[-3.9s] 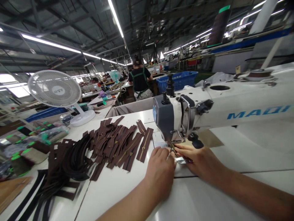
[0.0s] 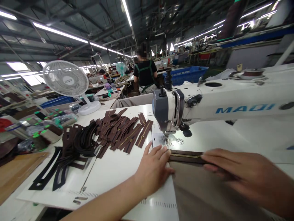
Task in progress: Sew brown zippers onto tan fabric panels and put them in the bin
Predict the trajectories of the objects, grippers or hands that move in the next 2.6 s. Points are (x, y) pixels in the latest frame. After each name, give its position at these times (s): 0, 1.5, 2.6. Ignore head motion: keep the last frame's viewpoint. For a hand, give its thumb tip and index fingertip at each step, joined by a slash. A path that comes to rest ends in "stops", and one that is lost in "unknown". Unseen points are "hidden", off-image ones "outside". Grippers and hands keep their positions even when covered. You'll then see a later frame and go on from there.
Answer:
tan fabric panel with brown zipper: (207, 192) (202, 174) (200, 145)
small thread snips: hidden (182, 144) (186, 160)
left hand: (175, 171)/(173, 155) (172, 148)/(169, 148) (182, 185)/(181, 175)
right hand: (209, 167)/(196, 161) (179, 146)/(182, 148) (192, 155)/(180, 154)

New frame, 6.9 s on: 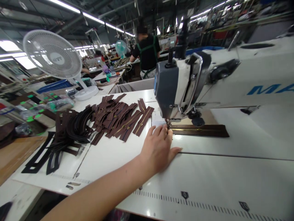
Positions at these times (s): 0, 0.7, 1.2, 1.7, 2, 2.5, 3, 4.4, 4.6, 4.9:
tan fabric panel with brown zipper: (200, 125) (201, 122) (198, 122) (205, 120) (205, 118) (205, 117) (202, 119) (201, 119) (192, 122) (205, 162)
left hand: (182, 148)/(172, 131) (180, 148)/(173, 132) (182, 147)/(173, 133) (180, 147)/(174, 135) (178, 144)/(175, 131) (178, 145)/(174, 132) (180, 146)/(174, 135) (176, 143)/(171, 133) (169, 135)/(170, 135) (172, 142)/(171, 138)

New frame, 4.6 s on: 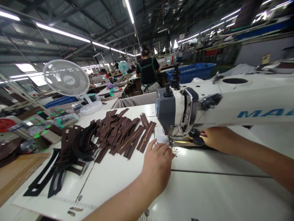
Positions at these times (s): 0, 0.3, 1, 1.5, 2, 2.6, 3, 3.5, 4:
tan fabric panel with brown zipper: (195, 138) (214, 183) (219, 174) (219, 170) (204, 160) (202, 156) (212, 160) (220, 177) (221, 171)
small thread snips: hidden (200, 160) (187, 170) (209, 212) (202, 161) (197, 153) (192, 152) (204, 209) (203, 197)
left hand: (174, 152)/(175, 152) (178, 160)/(176, 156) (176, 160)/(175, 153) (181, 185)/(184, 172) (180, 171)/(178, 167) (177, 152)/(174, 153) (178, 151)/(174, 150) (182, 194)/(183, 193) (180, 188)/(181, 173)
right hand: (195, 139)/(199, 145) (191, 163)/(190, 163) (193, 168)/(177, 157) (206, 199)/(185, 179) (192, 160)/(199, 174) (200, 153)/(192, 152) (195, 152)/(188, 148) (205, 199)/(185, 186) (196, 186)/(181, 169)

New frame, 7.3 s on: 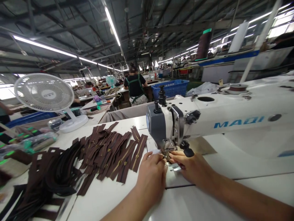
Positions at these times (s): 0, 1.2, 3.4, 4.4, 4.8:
tan fabric panel with brown zipper: (193, 147) (193, 148) (217, 209) (213, 200) (205, 191)
left hand: (164, 166)/(170, 164) (164, 164)/(167, 166) (178, 186)/(172, 172) (176, 183)/(171, 170) (177, 183)/(169, 169)

